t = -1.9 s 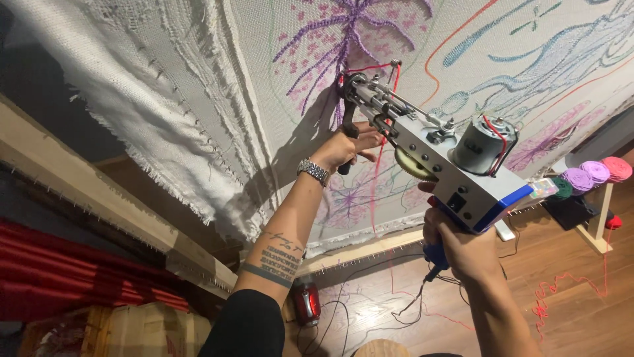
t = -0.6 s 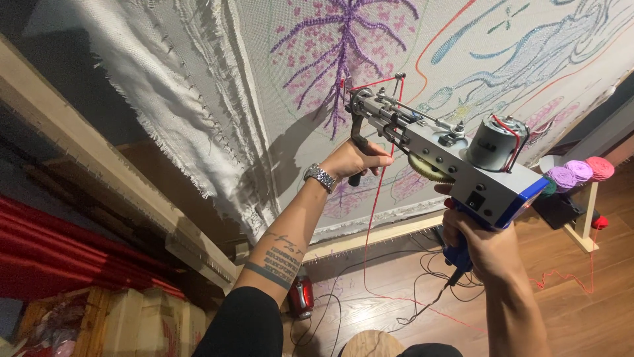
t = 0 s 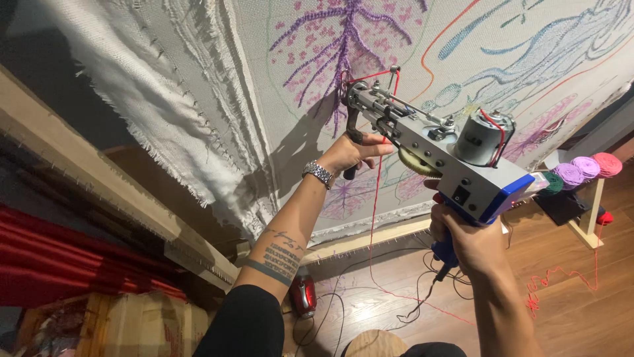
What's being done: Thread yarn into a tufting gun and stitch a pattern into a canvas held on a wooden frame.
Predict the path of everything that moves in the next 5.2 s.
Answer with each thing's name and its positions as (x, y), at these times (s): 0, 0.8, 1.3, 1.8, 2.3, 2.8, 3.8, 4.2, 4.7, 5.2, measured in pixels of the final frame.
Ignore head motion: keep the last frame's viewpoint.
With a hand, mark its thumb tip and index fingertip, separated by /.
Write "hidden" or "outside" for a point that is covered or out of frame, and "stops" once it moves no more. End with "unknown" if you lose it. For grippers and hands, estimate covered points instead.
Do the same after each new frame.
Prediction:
silver and blue tufting gun: (439, 157) (409, 141) (426, 147) (473, 166) (505, 182) (486, 178) (480, 177) (479, 177) (470, 167) (466, 167)
red yarn strand: (382, 152) (370, 136) (382, 133) (407, 159) (422, 166) (414, 168) (406, 168) (403, 169) (398, 165) (397, 161)
left hand: (388, 151)/(386, 142) (374, 127)/(370, 122) (388, 129)/(385, 119) (406, 159)/(412, 156) (425, 162)/(429, 160) (413, 166)/(418, 163) (410, 171)/(413, 171) (406, 166)/(413, 168) (399, 170)/(402, 171) (405, 165)/(401, 167)
right hand: (432, 205)/(437, 202) (407, 186)/(404, 195) (423, 187)/(421, 183) (476, 227)/(471, 196) (506, 248)/(497, 217) (494, 243)/(483, 217) (483, 241)/(472, 221) (484, 241)/(470, 212) (471, 234)/(461, 210) (468, 231)/(460, 209)

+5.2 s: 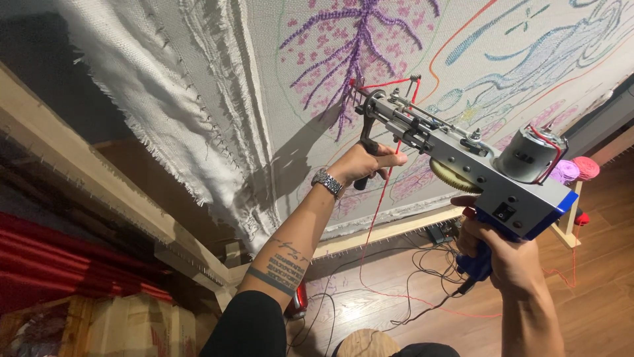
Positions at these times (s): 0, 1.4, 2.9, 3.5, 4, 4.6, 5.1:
silver and blue tufting gun: (465, 162) (429, 136) (485, 164) (530, 160) (544, 189) (503, 193) (494, 209)
red yarn strand: (395, 157) (384, 129) (414, 158) (443, 148) (479, 164) (426, 178) (400, 203)
left hand: (403, 161)/(399, 163) (384, 117)/(381, 114) (414, 156)/(422, 157) (443, 141)/(444, 139) (336, 103)/(349, 59) (407, 191)/(411, 167) (418, 200)/(412, 196)
right hand: (468, 225)/(460, 203) (427, 190)/(426, 170) (496, 233)/(486, 201) (531, 248)/(519, 205) (539, 269)/(522, 226) (518, 266)/(512, 247) (522, 272)/(510, 253)

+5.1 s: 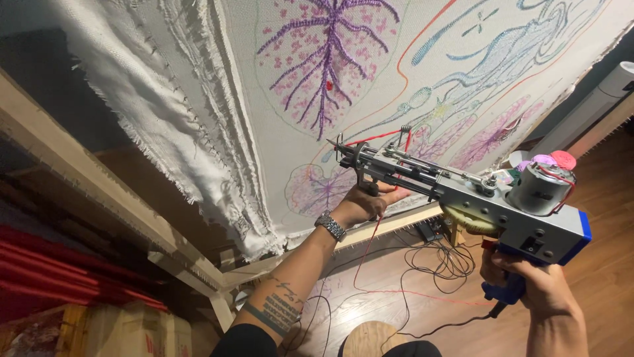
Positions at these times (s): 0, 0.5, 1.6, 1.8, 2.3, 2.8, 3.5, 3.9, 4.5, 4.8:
silver and blue tufting gun: (474, 203) (470, 191) (476, 188) (474, 187) (464, 179) (465, 180) (465, 182) (467, 184) (463, 188) (444, 201)
red yarn strand: (386, 202) (388, 199) (390, 202) (390, 200) (385, 193) (384, 193) (383, 195) (384, 198) (380, 203) (370, 224)
left hand: (402, 198)/(397, 195) (399, 191)/(401, 191) (402, 193)/(407, 195) (400, 190)/(404, 191) (390, 181)/(396, 196) (390, 180)/(396, 195) (391, 181)/(397, 197) (395, 191)/(399, 194) (389, 190)/(396, 202) (386, 207)/(389, 205)
right hand: (502, 262)/(491, 244) (503, 253)/(482, 236) (510, 253)/(482, 226) (507, 247)/(482, 227) (500, 243)/(474, 219) (502, 243)/(474, 223) (501, 245)/(474, 219) (505, 244)/(473, 221) (514, 207)/(499, 203) (457, 175)/(463, 149)

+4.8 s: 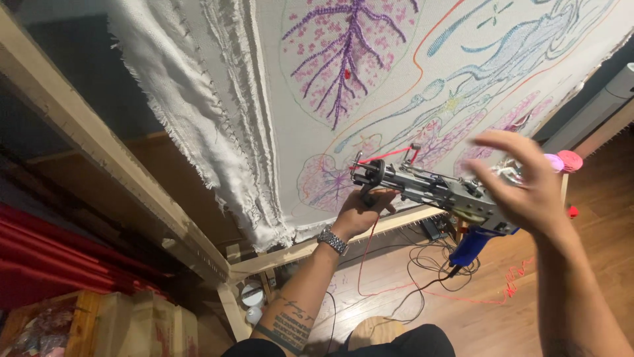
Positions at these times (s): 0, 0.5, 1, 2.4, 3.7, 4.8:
silver and blue tufting gun: (451, 196) (441, 215) (437, 213) (443, 168) (432, 133) (395, 132)
red yarn strand: (377, 218) (387, 228) (389, 227) (368, 180) (378, 135) (357, 126)
left hand: (393, 202)/(396, 200) (403, 211)/(404, 221) (407, 211)/(408, 222) (375, 165)/(382, 165) (367, 118)/(355, 140) (348, 101)/(336, 117)
right hand: (467, 169)/(474, 143) (385, 178)/(380, 175) (383, 170)/(380, 172) (462, 219)/(465, 207) (425, 188)/(426, 176) (408, 179)/(415, 170)

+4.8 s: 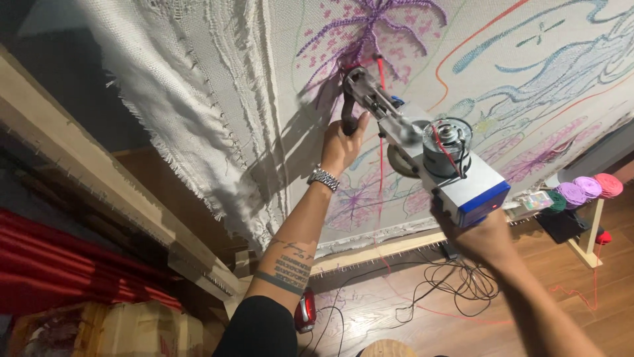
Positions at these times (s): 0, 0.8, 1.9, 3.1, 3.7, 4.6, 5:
silver and blue tufting gun: (421, 152) (427, 153) (508, 183) (501, 191) (496, 189) (491, 193) (493, 197)
red yarn strand: (381, 144) (391, 158) (425, 166) (440, 175) (432, 175) (429, 180) (428, 181)
left hand: (372, 116)/(357, 131) (360, 117)/(352, 134) (438, 160)/(435, 163) (341, 100)/(342, 94) (345, 93)/(344, 88) (328, 74)/(339, 67) (340, 88)/(341, 85)
right hand: (433, 204)/(442, 195) (415, 211)/(413, 193) (507, 260)/(503, 227) (497, 261)/(498, 230) (492, 256)/(490, 227) (489, 260)/(488, 230) (491, 263)/(487, 233)

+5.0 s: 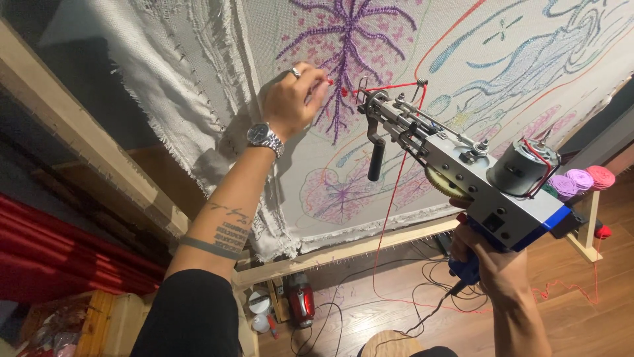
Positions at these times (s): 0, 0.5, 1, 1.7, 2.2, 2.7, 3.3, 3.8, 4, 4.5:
red yarn strand: (403, 161) (405, 164) (402, 165) (394, 164) (391, 171) stops
left hand: (323, 82)/(324, 80) (324, 61)/(325, 62) (321, 72)/(328, 67) (391, 164)/(390, 161) (393, 171)/(393, 170) (389, 165)/(382, 169) (389, 167)/(379, 169) (390, 167)/(385, 171) (389, 167)/(384, 169) (388, 166)/(390, 168)
right hand: (459, 230)/(456, 205) (462, 234)/(461, 210) (461, 235)/(459, 213) (469, 232)/(463, 214) (472, 235)/(468, 222) (475, 242)/(457, 217) (478, 240)/(458, 213) (480, 240)/(459, 213) (479, 239)/(467, 224) (478, 239)/(459, 216)

